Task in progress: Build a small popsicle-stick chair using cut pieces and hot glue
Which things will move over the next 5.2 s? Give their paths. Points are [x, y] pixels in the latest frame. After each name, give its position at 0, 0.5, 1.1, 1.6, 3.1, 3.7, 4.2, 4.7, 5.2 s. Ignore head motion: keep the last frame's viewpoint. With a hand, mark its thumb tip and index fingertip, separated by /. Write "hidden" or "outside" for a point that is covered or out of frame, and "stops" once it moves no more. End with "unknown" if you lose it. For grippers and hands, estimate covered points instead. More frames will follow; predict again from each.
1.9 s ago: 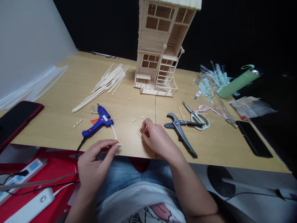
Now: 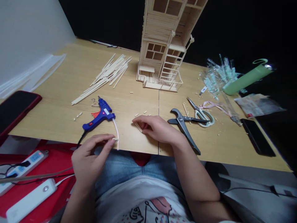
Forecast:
blue hot glue gun: [103, 112] [103, 112] [103, 112] [92, 113] [97, 114] [143, 126] [152, 122] [156, 121] [158, 120]
small glued wooden chair piece: [115, 139] [105, 136] [95, 133] [95, 132] [48, 153] [121, 170] [164, 177] [180, 185] [165, 159]
left hand: [112, 141]/[111, 137] [101, 136]/[99, 132] [95, 130]/[92, 127] [95, 131]/[93, 127] [48, 149]/[49, 142] [122, 171]/[117, 165] [163, 177]/[165, 174] [174, 181]/[179, 179] [165, 158]/[166, 156]
right hand: [145, 130]/[132, 124] [143, 131]/[132, 120] [100, 137]/[103, 128] [93, 126]/[99, 126] [81, 127]/[85, 129] [136, 139]/[129, 137] [149, 130]/[140, 131] [154, 129]/[144, 129] [159, 129]/[146, 126]

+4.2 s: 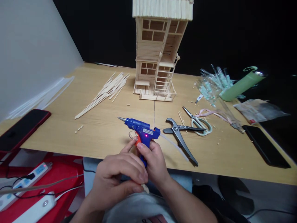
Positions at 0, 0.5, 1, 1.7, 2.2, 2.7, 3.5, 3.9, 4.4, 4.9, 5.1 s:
blue hot glue gun: [144, 133] [150, 131] [152, 131] [164, 148] [154, 154] [153, 154] [151, 153] [148, 149] [153, 126] [152, 123] [147, 123]
small glued wooden chair piece: [145, 188] [159, 196] [149, 169] [129, 141] [125, 141] [125, 141] [124, 142] [122, 141] [114, 136] [115, 139] [116, 139]
left hand: [145, 188]/[145, 185] [155, 192]/[156, 190] [149, 169]/[149, 166] [129, 141]/[124, 135] [124, 142]/[122, 140] [124, 143]/[123, 141] [122, 143]/[122, 141] [120, 142]/[118, 141] [113, 137]/[107, 136] [113, 140]/[109, 138] [114, 140]/[110, 139]
right hand: [138, 142]/[132, 142] [144, 140]/[136, 140] [147, 140]/[138, 137] [160, 158]/[151, 158] [156, 160]/[147, 166] [153, 163]/[146, 168] [154, 162]/[147, 170] [159, 156]/[148, 162] [155, 129]/[155, 137] [156, 127]/[165, 130] [147, 130]/[151, 130]

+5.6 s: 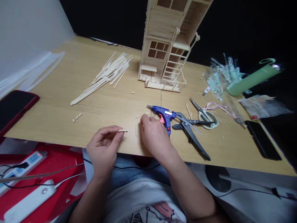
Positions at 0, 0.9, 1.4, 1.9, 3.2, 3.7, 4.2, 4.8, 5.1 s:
small glued wooden chair piece: [123, 131] [131, 133] [132, 133] [131, 133] [134, 134] stops
short cut wooden stick: [140, 129] [134, 131] [134, 132] [133, 132] [134, 134] [134, 135] [133, 135] [133, 136] [131, 135]
left hand: [122, 131]/[118, 130] [128, 134]/[129, 134] [129, 135]/[130, 135] [129, 135]/[130, 135] [130, 135]/[128, 133] [130, 136]/[127, 134] [132, 135]/[127, 133] [132, 137]/[125, 134] [132, 137]/[124, 133]
right hand: [148, 126]/[142, 124] [136, 136]/[144, 132] [136, 135]/[145, 131] [136, 133]/[146, 131] [133, 144]/[143, 136] [133, 145]/[143, 138] [134, 146]/[142, 134] [131, 147]/[141, 134] [133, 149]/[142, 131]

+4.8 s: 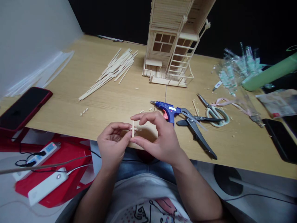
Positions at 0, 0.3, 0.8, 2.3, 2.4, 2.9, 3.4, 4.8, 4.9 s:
blue hot glue gun: [169, 110] [169, 110] [169, 110] [175, 109] [178, 107] [171, 139] [168, 141] [173, 145] [172, 144]
small glued wooden chair piece: [135, 129] [135, 129] [121, 126] [121, 127] [121, 127] [122, 128] [122, 130] stops
short cut wooden stick: [133, 129] [132, 128] [115, 123] [117, 125] [117, 125] [119, 127] [119, 130] [120, 132] [120, 132]
left hand: [133, 131]/[127, 127] [134, 131]/[126, 127] [120, 128]/[114, 123] [127, 131]/[116, 125] [126, 131]/[115, 125] [127, 131]/[114, 126] [126, 132]/[112, 127] [130, 133]/[113, 128] [129, 132]/[112, 128]
right hand: [131, 139]/[141, 127] [133, 141]/[142, 124] [157, 120]/[158, 119] [172, 120]/[175, 120] [171, 123]/[175, 123] [167, 152]/[155, 152] [160, 151]/[151, 156] [162, 155]/[157, 164] [163, 154]/[157, 164]

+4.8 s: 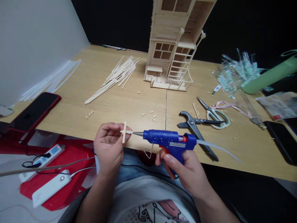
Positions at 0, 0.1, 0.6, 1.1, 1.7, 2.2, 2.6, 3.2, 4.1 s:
blue hot glue gun: [173, 142] [172, 142] [187, 117] [183, 108] [176, 112] stops
small glued wooden chair piece: [127, 132] [126, 132] [120, 127] [121, 126] [124, 127] [130, 128] stops
short cut wooden stick: [124, 132] [124, 132] [116, 128] [117, 126] [120, 127] [126, 128] stops
short cut wooden stick: [139, 126] [139, 126] [139, 126] [139, 126] [140, 126] [135, 127] stops
left hand: [133, 133]/[118, 129] [133, 132]/[117, 128] [128, 129]/[111, 124] [126, 128]/[113, 123] [127, 129]/[115, 125] [133, 130]/[120, 126] stops
right hand: [164, 154]/[158, 164] [164, 153]/[158, 163] [173, 127]/[171, 130] [180, 120]/[184, 117] [140, 129]/[139, 127] [133, 134]/[144, 125] [132, 136]/[142, 127] [131, 138]/[143, 128] [132, 138]/[145, 128]

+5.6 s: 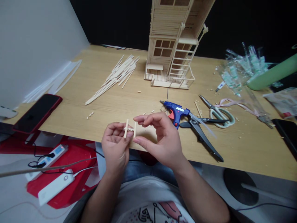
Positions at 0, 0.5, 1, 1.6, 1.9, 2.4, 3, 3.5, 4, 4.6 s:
small glued wooden chair piece: [130, 129] [130, 129] [130, 129] [130, 127] [131, 127] [132, 129] [128, 128] [130, 127] [134, 130] [135, 138]
short cut wooden stick: [126, 128] [126, 128] [126, 128] [127, 127] [127, 126] [128, 128] [125, 124] [127, 123] [130, 128] [133, 140]
short cut wooden stick: [135, 129] [135, 129] [135, 129] [135, 128] [136, 128] [137, 130] [130, 130] [132, 128] [139, 130] [142, 134]
left hand: [134, 132]/[121, 127] [134, 132]/[121, 127] [134, 132]/[121, 127] [136, 132]/[123, 125] [135, 131]/[123, 125] [136, 132]/[123, 126] [131, 133]/[127, 123] [132, 132]/[127, 123] [138, 132]/[125, 126] [136, 138]/[129, 137]
right hand: [133, 140]/[145, 127] [133, 139]/[145, 127] [133, 139]/[145, 126] [134, 142]/[145, 123] [134, 140]/[143, 122] [134, 140]/[144, 124] [145, 139]/[150, 124] [146, 135]/[149, 129] [147, 135]/[145, 134] [151, 138]/[150, 132]

